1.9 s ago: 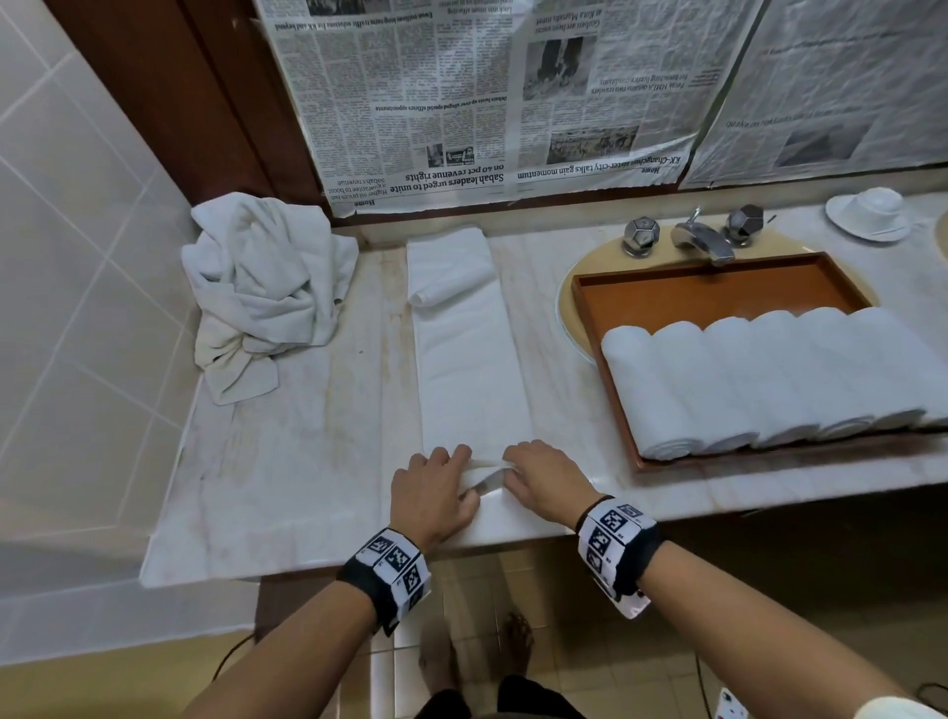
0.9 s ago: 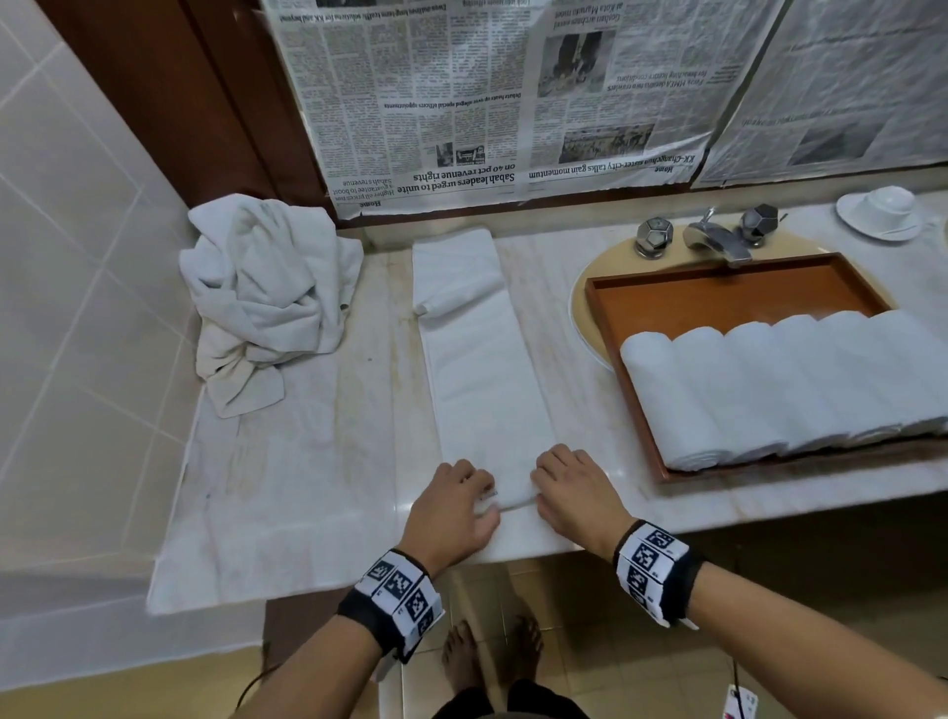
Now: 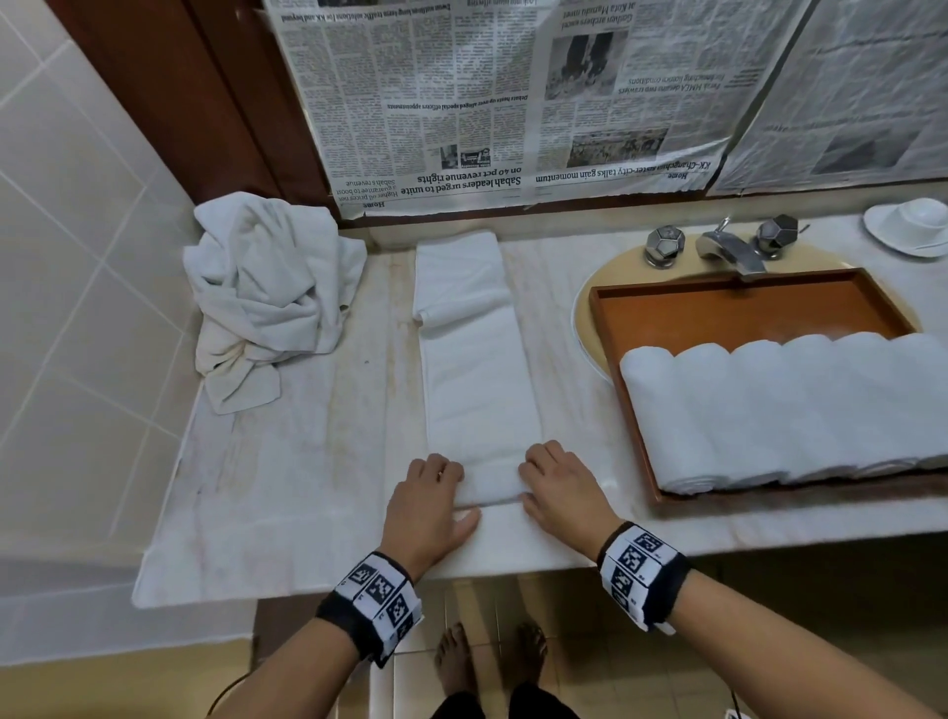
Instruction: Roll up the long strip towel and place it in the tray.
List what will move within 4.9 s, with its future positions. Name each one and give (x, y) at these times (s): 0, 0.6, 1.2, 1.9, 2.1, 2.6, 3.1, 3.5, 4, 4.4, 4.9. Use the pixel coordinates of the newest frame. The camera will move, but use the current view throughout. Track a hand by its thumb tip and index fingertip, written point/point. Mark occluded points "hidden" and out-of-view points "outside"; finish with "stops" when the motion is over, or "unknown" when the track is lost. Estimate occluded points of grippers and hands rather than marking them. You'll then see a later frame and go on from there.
white strip towel: (474, 371) (477, 375) (474, 371) (469, 372) (470, 375) (467, 375) (473, 382) (468, 385) (466, 389) (465, 389) (466, 405)
left hand: (475, 510)/(459, 490) (453, 472)/(444, 481) (467, 504)/(455, 484) (475, 494)/(456, 463) (470, 491)/(455, 464) (458, 446)/(442, 443) (478, 484)/(455, 453) (475, 482)/(447, 460) (475, 482)/(454, 473) (477, 486)/(456, 448) (472, 471)/(453, 462)
right hand: (531, 509)/(536, 493) (526, 469)/(532, 470) (517, 486)/(522, 476) (502, 488)/(514, 471) (501, 475)/(510, 466) (493, 468)/(500, 447) (504, 454)/(509, 451) (486, 504)/(502, 470) (492, 484)/(498, 447) (484, 478)/(493, 454) (499, 521)/(505, 467)

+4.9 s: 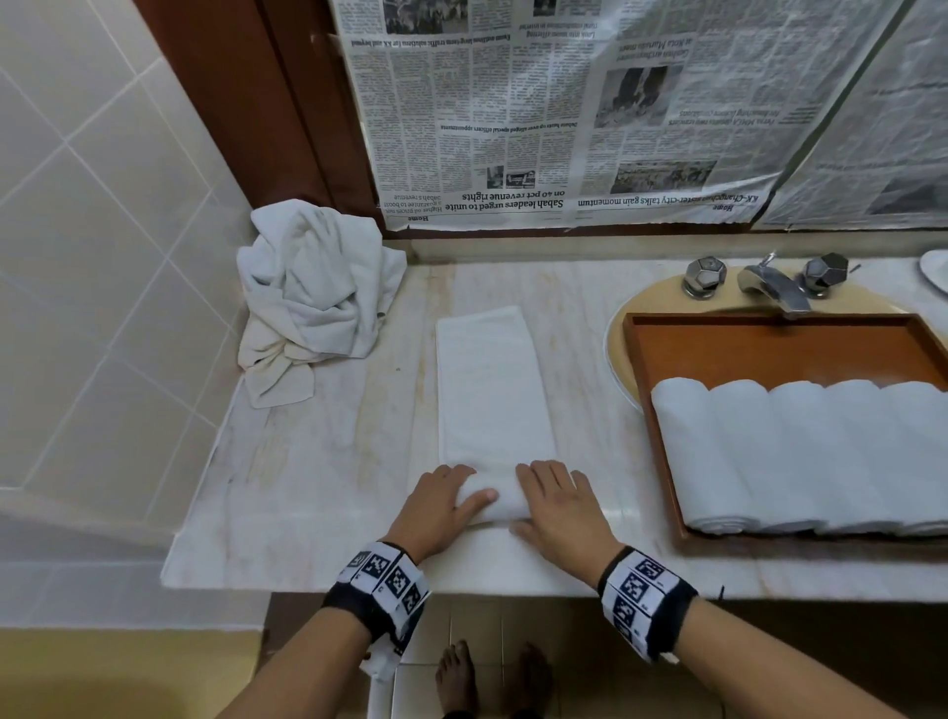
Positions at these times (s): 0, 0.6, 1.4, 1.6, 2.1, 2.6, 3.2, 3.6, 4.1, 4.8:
white strip towel: (493, 421) (497, 425) (493, 426) (496, 427) (500, 445) (504, 455) (508, 464) (503, 476) (510, 485) (514, 490)
left hand: (495, 488)/(476, 476) (500, 503)/(475, 469) (507, 484)/(473, 486) (508, 498)/(476, 460) (494, 517)/(476, 496) (487, 512)/(479, 459) (497, 509)/(489, 447) (507, 512)/(489, 468) (504, 522)/(495, 465) (507, 519)/(503, 461)
right hand: (517, 540)/(527, 486) (518, 494)/(531, 466) (512, 503)/(520, 464) (502, 499)/(523, 470) (515, 507)/(527, 471) (506, 498)/(525, 470) (511, 490)/(526, 480) (517, 520)/(534, 467) (530, 544)/(542, 483) (529, 549)/(545, 481)

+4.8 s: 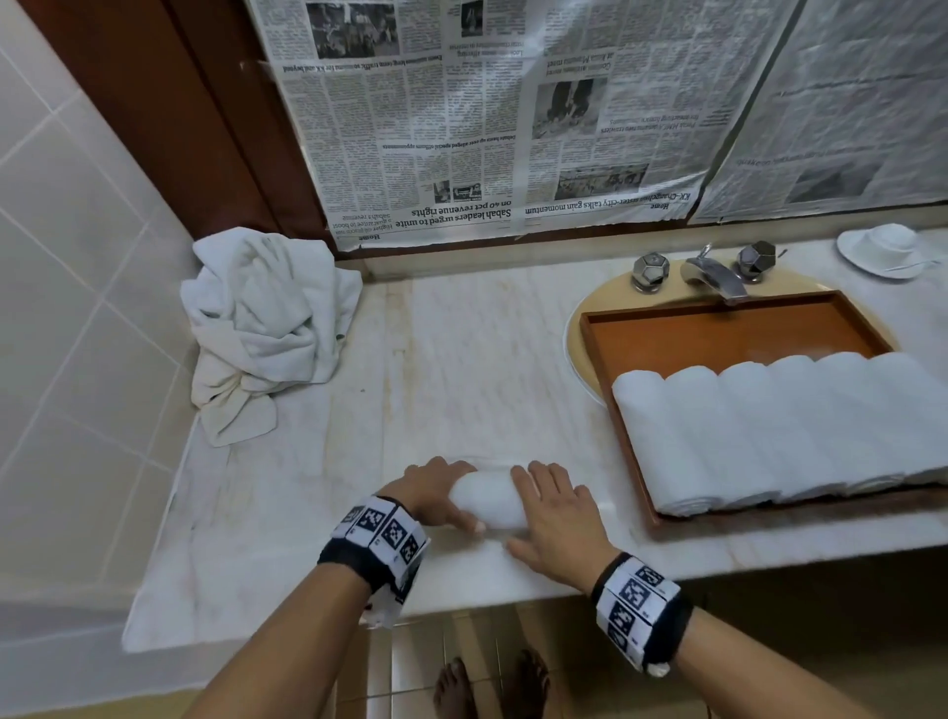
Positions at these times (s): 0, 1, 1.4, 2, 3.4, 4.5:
white strip towel: (490, 498) (497, 529) (498, 518) (585, 432) (662, 356) (660, 361)
left hand: (485, 529)/(477, 471) (495, 555)/(472, 517) (497, 553)/(491, 525) (592, 440)/(591, 431) (671, 355)/(637, 354) (667, 353)/(636, 360)
right hand: (511, 556)/(520, 486) (525, 554)/(532, 508) (529, 544)/(530, 491) (634, 442)/(637, 407) (702, 364)/(696, 353) (692, 366)/(687, 330)

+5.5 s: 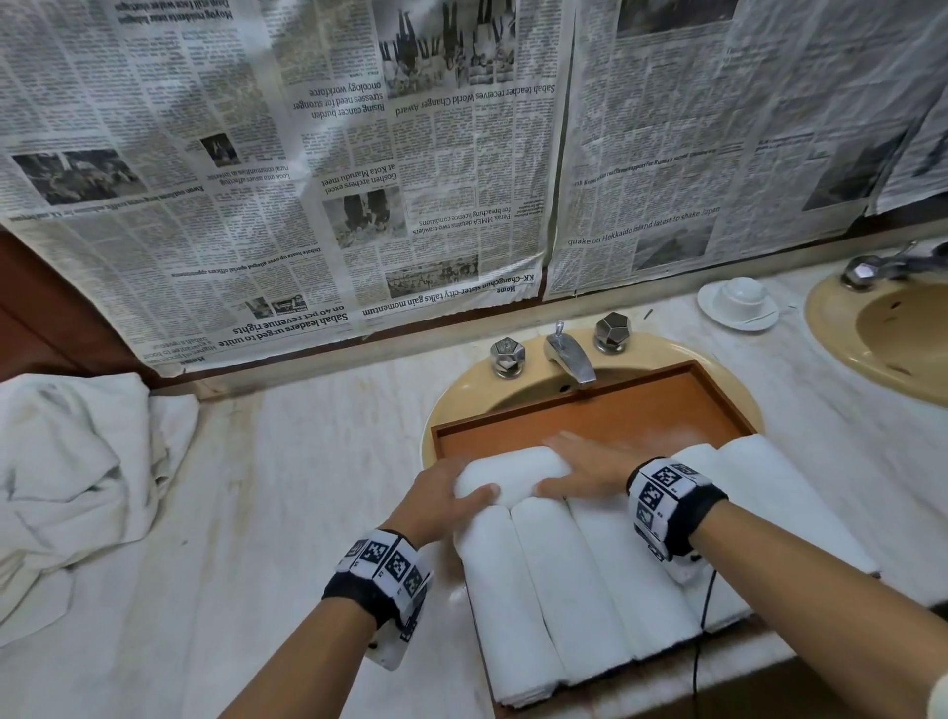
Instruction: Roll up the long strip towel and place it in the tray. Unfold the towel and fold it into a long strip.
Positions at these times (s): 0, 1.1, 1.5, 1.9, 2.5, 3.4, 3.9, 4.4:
off-white towel: (44, 489) (44, 489) (44, 489) (44, 489) (49, 471) (12, 589) outside outside
left hand: (498, 485)/(488, 464) (205, 603)/(200, 548) (39, 634)/(39, 585) (27, 557)/(8, 527) (9, 529)/outside outside outside outside
right hand: (537, 488)/(543, 443) (243, 609)/(285, 515) (78, 637)/(135, 543) (73, 538)/(105, 483) (47, 502)/(63, 446) (41, 571)/(44, 575) outside outside/(224, 699)

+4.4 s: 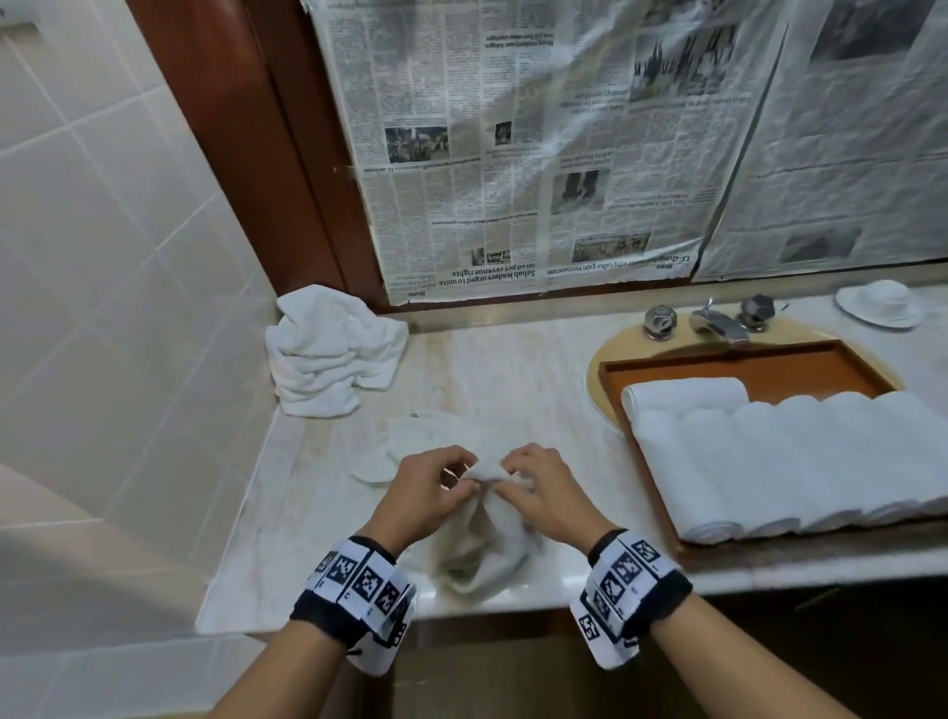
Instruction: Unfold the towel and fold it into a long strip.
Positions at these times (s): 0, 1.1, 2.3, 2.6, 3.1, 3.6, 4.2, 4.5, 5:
off-white towel: (471, 511) (451, 531) (460, 552) (458, 567) (480, 701) (462, 693) (473, 716) (480, 653) (479, 594)
left hand: (477, 483)/(479, 472) (400, 564)/(395, 576) (412, 519)/(409, 524) (420, 561)/(418, 565) (440, 643)/(434, 652) (434, 593)/(427, 597) (392, 638)/(357, 641) (348, 587)/(319, 587) (294, 470)/(286, 486)
right hand: (494, 484)/(498, 480) (512, 544)/(503, 530) (500, 513)/(492, 514) (497, 557)/(496, 556) (522, 668)/(527, 663) (552, 602)/(565, 602) (624, 518)/(636, 513) (663, 491)/(658, 483) (694, 427)/(704, 430)

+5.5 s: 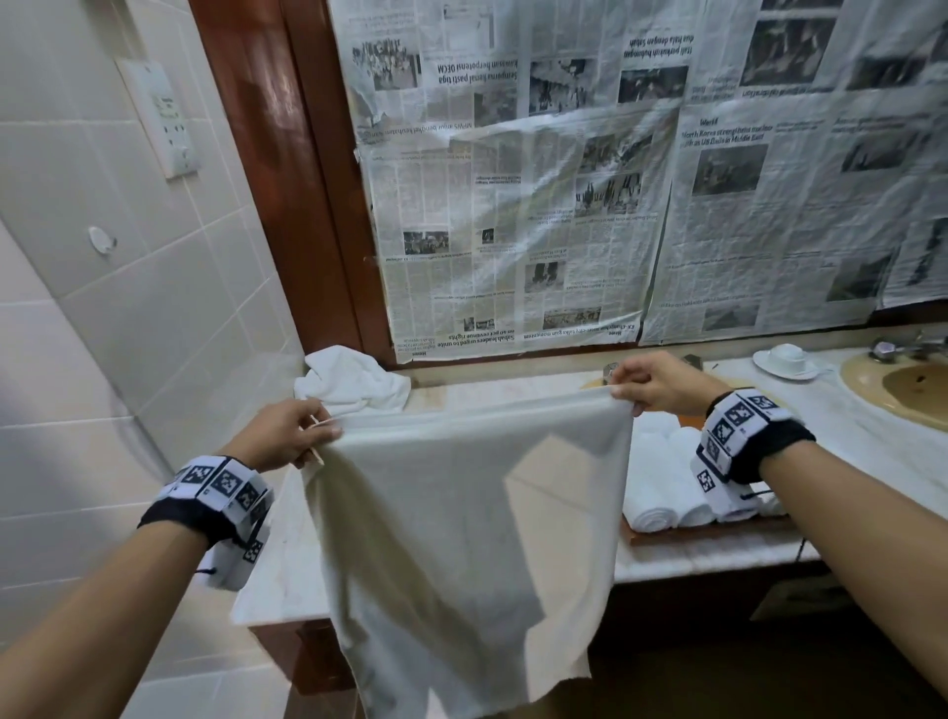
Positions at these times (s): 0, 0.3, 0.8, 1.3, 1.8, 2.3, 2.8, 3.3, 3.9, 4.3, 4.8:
off-white towel: (468, 549) (464, 547) (461, 541) (454, 532) (447, 504) (468, 476) (466, 461) (466, 467) (460, 476) (470, 471) (478, 473)
left hand: (339, 433)/(325, 437) (310, 438)/(304, 451) (307, 414)/(309, 421) (285, 401)/(283, 408) (297, 385)/(300, 389) (330, 381)/(333, 384) (361, 387)/(366, 391) (368, 402)/(368, 401) (434, 423)/(429, 413) (421, 422)/(413, 411) (442, 429)/(433, 421)
right hand: (614, 393)/(617, 395) (612, 394)/(609, 395) (615, 372)/(617, 378) (610, 368)/(613, 371) (603, 364)/(604, 366) (571, 348)/(572, 351) (553, 367)/(552, 369) (544, 386)/(541, 386) (479, 420)/(482, 405) (511, 411)/(523, 401) (537, 431)/(550, 421)

